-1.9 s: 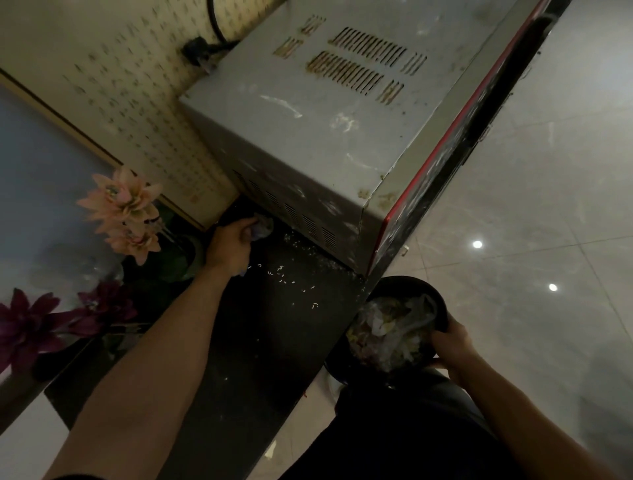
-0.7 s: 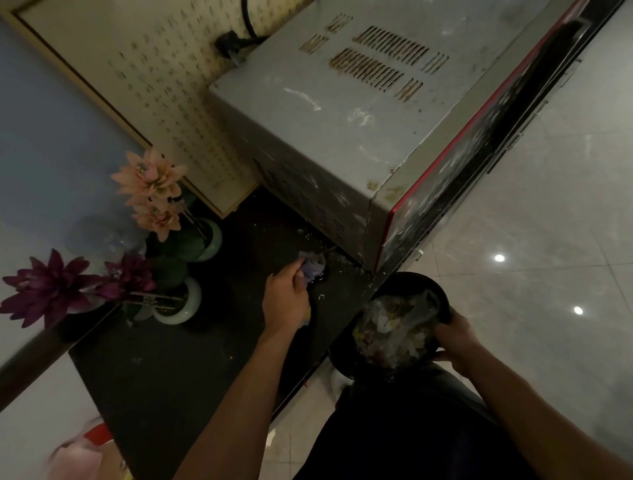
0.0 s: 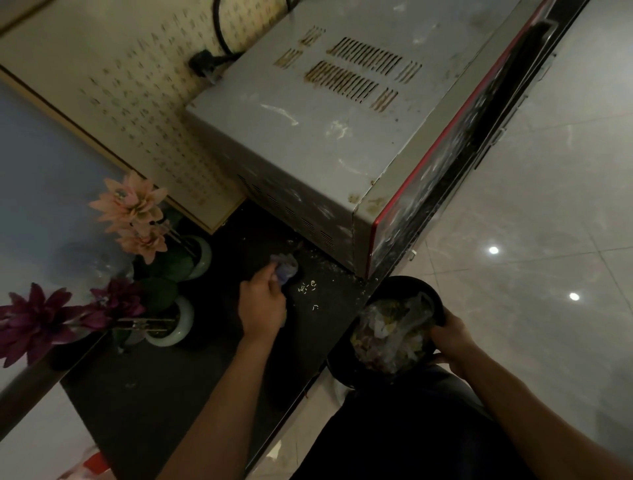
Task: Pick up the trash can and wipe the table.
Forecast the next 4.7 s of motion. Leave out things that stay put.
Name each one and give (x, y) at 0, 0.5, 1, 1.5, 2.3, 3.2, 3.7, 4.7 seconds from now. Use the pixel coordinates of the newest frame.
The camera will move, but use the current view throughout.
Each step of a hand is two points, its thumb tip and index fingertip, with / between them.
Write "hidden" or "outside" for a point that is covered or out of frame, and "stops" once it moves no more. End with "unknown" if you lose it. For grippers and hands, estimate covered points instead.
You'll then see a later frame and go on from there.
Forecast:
purple patterned rag: (283, 269) (227, 318) (277, 305) (249, 287) (233, 228) (318, 271) (376, 301) (390, 330)
left hand: (274, 279)/(275, 262) (217, 333)/(211, 318) (272, 320)/(268, 301) (240, 298)/(236, 282) (227, 234)/(220, 224) (314, 262)/(326, 256) (360, 302)/(372, 293) (376, 331)/(388, 317)

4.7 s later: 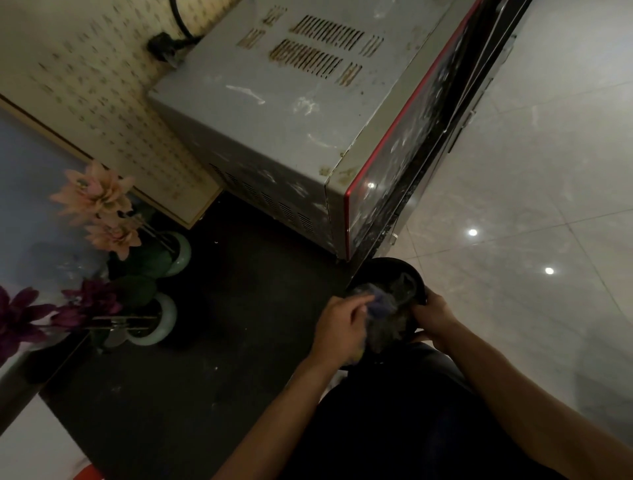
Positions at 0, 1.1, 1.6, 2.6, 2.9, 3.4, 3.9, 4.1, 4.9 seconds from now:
black round trash can: (384, 310) (393, 298) (418, 249) (460, 179) (475, 156) (496, 119) (502, 114) (503, 128) (496, 298)
purple patterned rag: (374, 306) (364, 271) (369, 253) (427, 177) (447, 151) (461, 113) (507, 119) (510, 128) (532, 334)
left hand: (361, 309)/(371, 294) (356, 279)/(355, 257) (370, 268)/(357, 255) (426, 194)/(408, 175) (443, 165)/(428, 150) (462, 121)/(444, 116) (504, 129)/(509, 115) (512, 135)/(503, 126) (533, 345)/(522, 338)
right hand: (404, 311)/(406, 296) (420, 305)/(417, 291) (446, 247)/(438, 239) (481, 190)/(475, 183) (496, 165)/(487, 161) (511, 112)/(498, 112) (523, 108)/(508, 107) (519, 119)/(505, 119) (512, 274)/(484, 261)

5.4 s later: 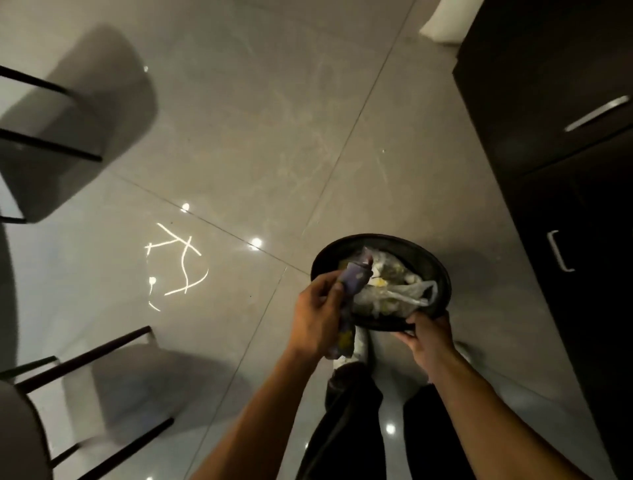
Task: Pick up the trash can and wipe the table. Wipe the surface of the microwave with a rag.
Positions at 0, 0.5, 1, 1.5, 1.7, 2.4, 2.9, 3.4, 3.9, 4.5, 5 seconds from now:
black round trash can: (382, 282) (373, 252) (373, 252) (373, 252) hidden hidden hidden hidden hidden hidden hidden
left hand: (340, 282)/(349, 275) (332, 269)/(348, 261) unknown
right hand: (405, 317)/(414, 295) (388, 278)/(369, 303) unknown

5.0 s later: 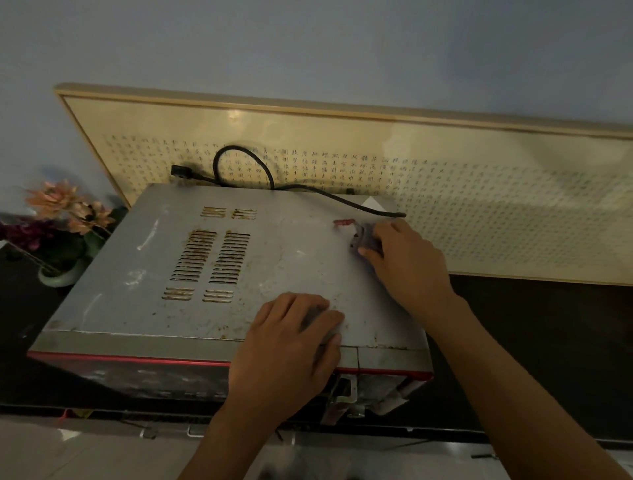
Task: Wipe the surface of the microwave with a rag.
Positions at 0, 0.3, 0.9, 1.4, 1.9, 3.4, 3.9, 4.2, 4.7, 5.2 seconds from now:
purple patterned rag: (366, 240) (371, 220) (375, 201) (363, 206) (348, 222) (339, 315) (311, 340) (288, 312) (297, 306) (335, 213)
left hand: (333, 336)/(334, 315) (333, 336)/(334, 317) (335, 339)/(336, 318) (335, 338)/(335, 317) (335, 336)/(336, 318) (315, 348)/(313, 331) (244, 330)/(243, 317) stops
right hand: (363, 244)/(375, 241) (368, 223)/(381, 220) (373, 179)/(377, 192) (360, 192)/(370, 206) (343, 211)/(355, 226) (337, 335)/(344, 324) (309, 361)/(316, 350) (281, 331)/(291, 319) (290, 323)/(303, 315) (334, 206)/(341, 224)

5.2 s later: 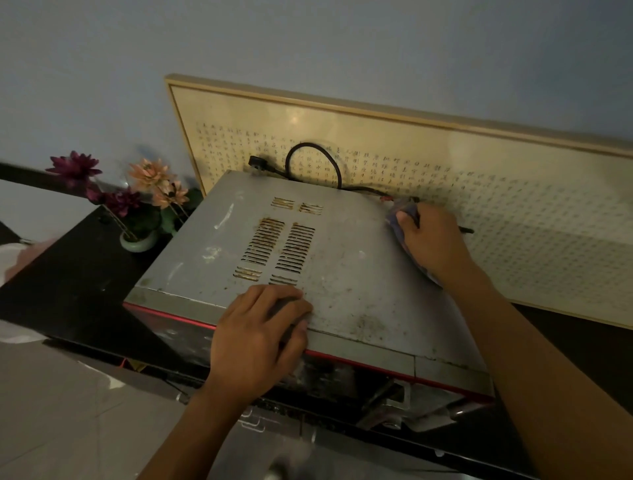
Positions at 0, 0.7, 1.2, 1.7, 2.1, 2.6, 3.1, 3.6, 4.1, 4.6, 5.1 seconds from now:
purple patterned rag: (402, 220) (374, 259) (366, 266) (368, 201) (364, 195) (356, 191) (343, 230) (325, 285) (316, 311) (338, 192) (286, 300)
left hand: (304, 317)/(306, 305) (303, 319)/(305, 307) (303, 318)/(305, 305) (304, 319)/(306, 306) (303, 320)/(307, 309) (304, 319)/(308, 308) (304, 318)/(306, 307) (305, 322)/(286, 288) (268, 309)/(272, 287) (271, 309)/(273, 288) (263, 304)/(265, 275)
right hand: (402, 212)/(406, 232) (375, 258)/(387, 271) (364, 279)/(374, 278) (370, 197)/(372, 213) (367, 191)/(366, 206) (358, 190)/(363, 199) (342, 230)/(353, 240) (321, 290)/(334, 295) (321, 324)/(323, 314) (336, 192)/(341, 200) (283, 311)/(292, 309)

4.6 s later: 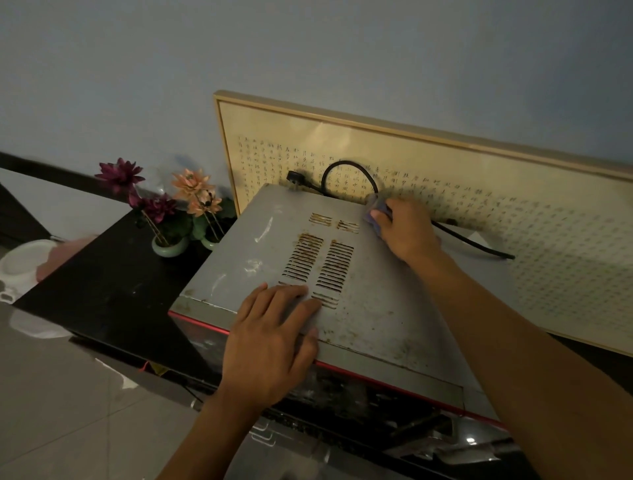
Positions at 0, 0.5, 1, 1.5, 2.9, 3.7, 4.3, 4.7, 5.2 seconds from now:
purple patterned rag: (377, 211) (331, 320) (347, 343) (357, 336) (241, 284) (255, 266) (274, 289) (260, 247) (252, 229)
left hand: (315, 327)/(314, 306) (310, 323)/(309, 293) (358, 359)/(350, 284) (367, 358)/(371, 333) (239, 290)/(254, 271) (251, 275)/(258, 260) (272, 302)/(278, 285) (263, 249)/(261, 239) (255, 230)/(258, 212)
right hand: (375, 211)/(379, 220) (329, 331)/(335, 328) (368, 320)/(357, 294) (388, 304)/(367, 291) (323, 304)/(321, 298) stops

